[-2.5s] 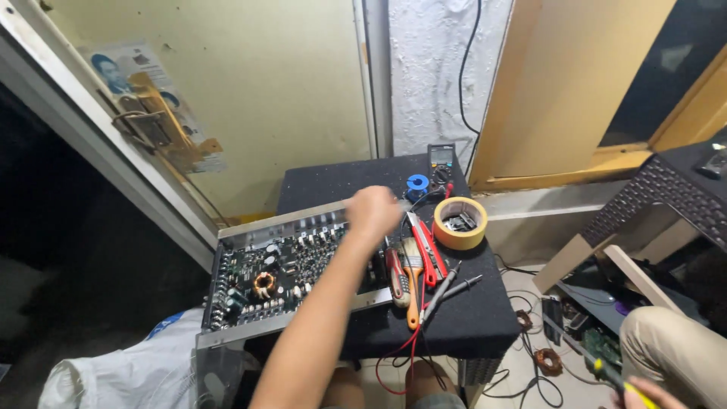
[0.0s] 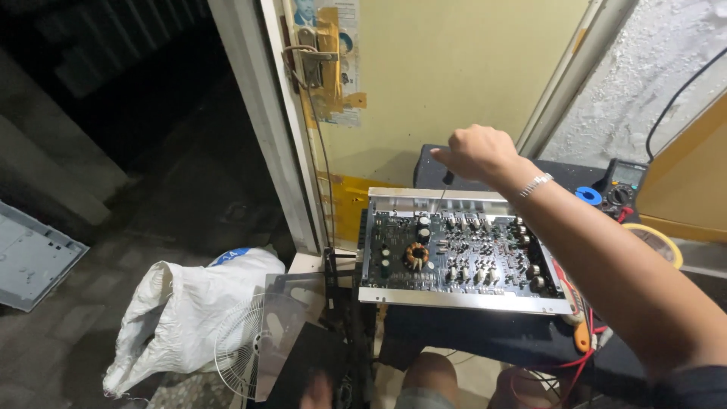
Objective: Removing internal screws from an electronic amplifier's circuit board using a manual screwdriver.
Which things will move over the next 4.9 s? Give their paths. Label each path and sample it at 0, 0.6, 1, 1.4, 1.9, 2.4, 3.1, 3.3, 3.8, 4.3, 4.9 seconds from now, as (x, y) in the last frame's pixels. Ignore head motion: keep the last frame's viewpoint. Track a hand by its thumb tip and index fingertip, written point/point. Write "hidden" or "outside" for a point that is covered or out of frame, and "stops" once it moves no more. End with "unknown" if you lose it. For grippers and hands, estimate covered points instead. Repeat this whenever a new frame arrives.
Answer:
yellow and black screwdriver: (448, 178) (445, 175) (437, 176) (440, 179) (441, 168) (443, 160) (450, 154) (453, 152) (458, 147) hidden hidden
left hand: (324, 354)/(329, 353) (376, 267)/(353, 259) (377, 269)/(368, 252) (385, 231)/(357, 206) (438, 199)/(436, 195) (437, 194)/(427, 211) (434, 192)/(434, 199) (436, 194)/(435, 199) (444, 187)/(436, 201) (426, 199)/(425, 203) (434, 191)/(434, 201)
right hand: (430, 154)/(463, 165) (438, 151)/(457, 157) (411, 155)/(440, 167) (438, 125)/(428, 154) (447, 130)/(435, 154) (434, 130)/(431, 161) (447, 121)/(440, 144) (452, 123)/(447, 144) (457, 118)/(450, 145) (438, 128)/(430, 144) (448, 131)/(438, 143)

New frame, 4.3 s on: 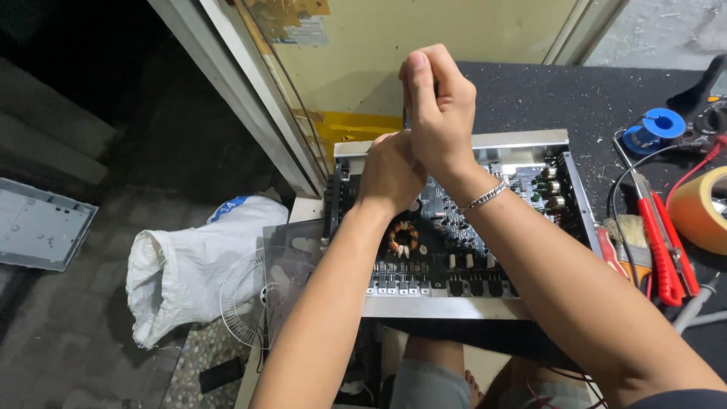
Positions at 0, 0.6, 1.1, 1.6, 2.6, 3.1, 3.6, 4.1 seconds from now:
open amplifier with circuit board: (454, 227) (451, 226) (451, 221) (444, 233) (461, 230) (451, 235) (440, 233) (456, 218)
yellow and black screwdriver: hidden hidden (424, 105) (486, 72) outside outside stops
red screwdriver with grey grip: (607, 250) (607, 250) (607, 250) (607, 250) (607, 250) (607, 250) (675, 257) (642, 265)
left hand: (415, 157)/(414, 163) (426, 146)/(426, 159) (433, 141)/(432, 153) (421, 152)/(419, 162) (425, 153)/(434, 135) (339, 203)/(368, 216) (328, 227)/(341, 233) (363, 254)/(320, 264)
right hand: (416, 53)/(406, 83) (433, 57)/(420, 78) (420, 66)/(426, 93) (427, 46)/(417, 82) (618, 283)/(618, 261) (585, 313)/(591, 262) (697, 307)/(709, 260) (687, 305)/(680, 267)

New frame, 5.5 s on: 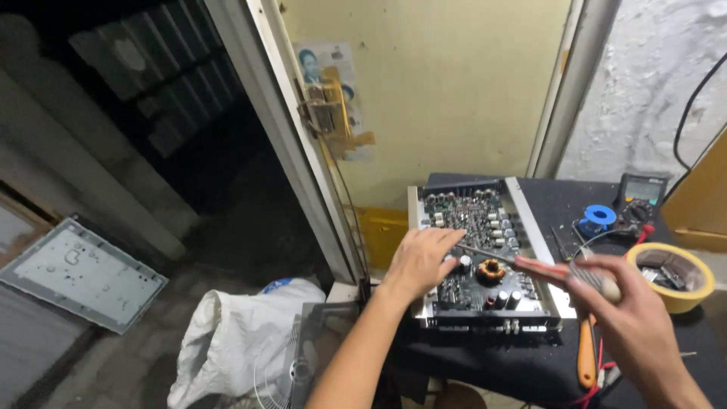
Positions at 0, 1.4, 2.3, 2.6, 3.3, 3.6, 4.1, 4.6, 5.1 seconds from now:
red screwdriver with grey grip: (548, 270) (436, 206) (431, 213) (414, 195) (404, 200) (394, 208) (410, 199) (400, 208) (431, 194)
left hand: (457, 260)/(461, 235) (440, 251)/(436, 248) (440, 242)/(434, 233) (428, 211)/(428, 197) (403, 222)/(411, 220) (422, 242)/(414, 236) (418, 243)/(412, 233) stops
right hand: (570, 279)/(573, 269) (429, 210)/(430, 192) (413, 184)/(431, 193) (408, 163)/(398, 184) (400, 168)/(388, 186) (390, 184)/(379, 202) (414, 176)/(402, 188) (399, 186)/(392, 200) (444, 147)/(430, 170)

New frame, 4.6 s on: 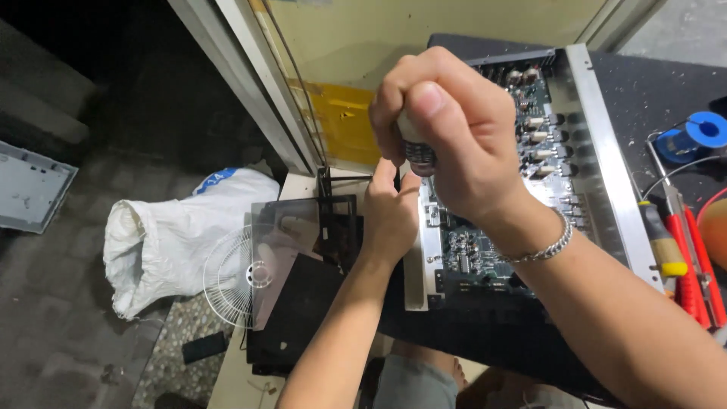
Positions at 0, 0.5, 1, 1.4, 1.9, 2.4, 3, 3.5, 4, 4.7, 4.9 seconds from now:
open amplifier with circuit board: (517, 187) (504, 188) (526, 203) (517, 210) (517, 213) (517, 202) stops
red screwdriver with grey grip: (418, 150) (494, 106) (463, 138) (457, 147) (473, 136) (572, 234) (681, 354) outside outside (639, 287) (574, 231)
small metal screw: hidden hidden hidden hidden hidden (499, 186) (598, 190) outside hidden hidden hidden
left hand: (414, 169)/(411, 143) (408, 170)/(410, 144) (455, 176)/(459, 177) (461, 168)/(438, 175) (464, 174)/(443, 171) (492, 193)/(487, 188) (593, 190)/(593, 175) outside outside (520, 246)/(540, 241) (501, 217)/(514, 208)
right hand: (423, 90)/(394, 121) outside/(501, 36) outside/(440, 78) (407, 115)/(454, 74) (447, 134)/(460, 82) (591, 263)/(582, 240) (675, 386)/(672, 314) outside outside (693, 361)/(714, 317) (606, 282)/(618, 246)

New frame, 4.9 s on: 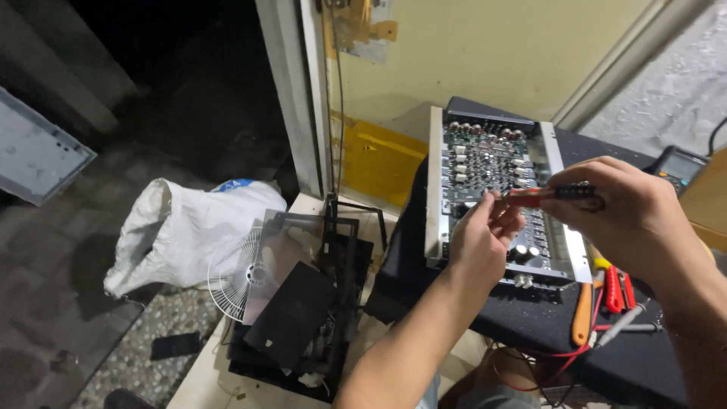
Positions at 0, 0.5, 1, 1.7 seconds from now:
right hand: (544, 209)/(551, 190) (533, 203)/(538, 187) (530, 203)/(531, 185) (527, 204)/(530, 186)

